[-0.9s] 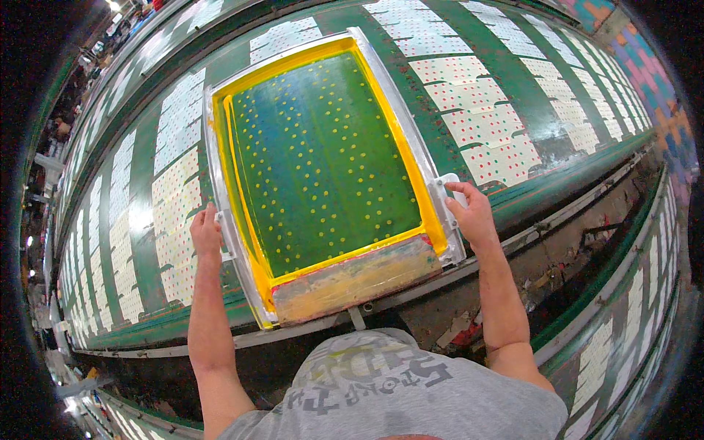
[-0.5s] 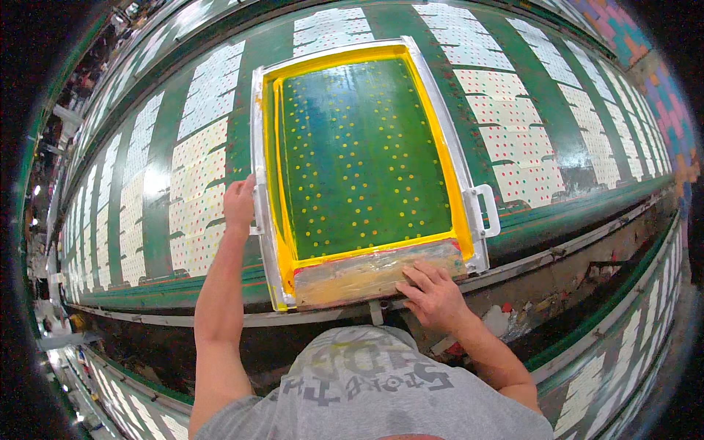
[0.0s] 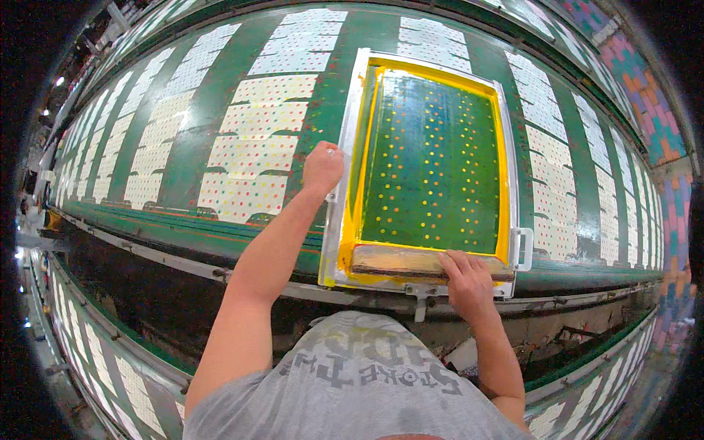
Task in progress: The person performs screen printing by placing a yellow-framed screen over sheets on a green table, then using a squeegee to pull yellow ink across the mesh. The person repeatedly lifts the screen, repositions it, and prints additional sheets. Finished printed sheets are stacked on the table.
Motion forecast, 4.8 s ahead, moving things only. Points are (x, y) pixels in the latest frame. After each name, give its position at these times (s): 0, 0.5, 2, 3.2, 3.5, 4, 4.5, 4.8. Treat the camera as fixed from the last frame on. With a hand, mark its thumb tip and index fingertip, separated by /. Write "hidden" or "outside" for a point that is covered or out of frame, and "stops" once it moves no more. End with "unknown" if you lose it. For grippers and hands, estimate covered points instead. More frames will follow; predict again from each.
yellow-edged metal printing screen: (429, 170) (433, 176) (425, 158) (427, 185) (430, 182) (429, 166) stops
wooden squeegee: (431, 265) (428, 281) (440, 75) (443, 242) (437, 273) (445, 276) (437, 286) (405, 291)
left hand: (339, 151)/(332, 148) (346, 151)/(336, 145) (325, 165)/(322, 165) (324, 153)/(325, 151) (328, 147)/(327, 143) (309, 165)/(304, 151) (305, 221)/(305, 212) (335, 250)/(332, 245)
right hand: (452, 276)/(444, 261) (443, 293)/(431, 274) (445, 75)/(435, 66) (449, 246)/(435, 236) (449, 274)/(434, 260) (443, 279)/(434, 265) (441, 301)/(432, 280) (443, 271)/(435, 252)

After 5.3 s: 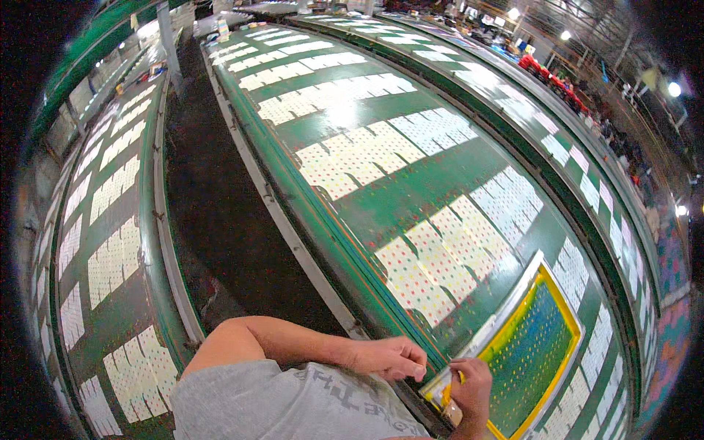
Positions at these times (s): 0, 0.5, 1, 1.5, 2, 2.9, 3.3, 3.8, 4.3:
left hand: (422, 365)/(411, 380) (378, 299)/(387, 322) (340, 270)/(351, 285) (268, 221)/(271, 222) (209, 180)/(210, 181) (209, 64)/(197, 63) (182, 66)/(177, 57) (192, 70)/(185, 67) (209, 66)/(212, 62)
right hand: (455, 371)/(456, 367) (401, 330)/(410, 326) (390, 290)/(393, 283) (335, 227)/(335, 223) (267, 176)/(264, 172) (240, 111)/(248, 104) (215, 101)/(220, 96) (213, 91)/(216, 87) (228, 77)/(228, 75)

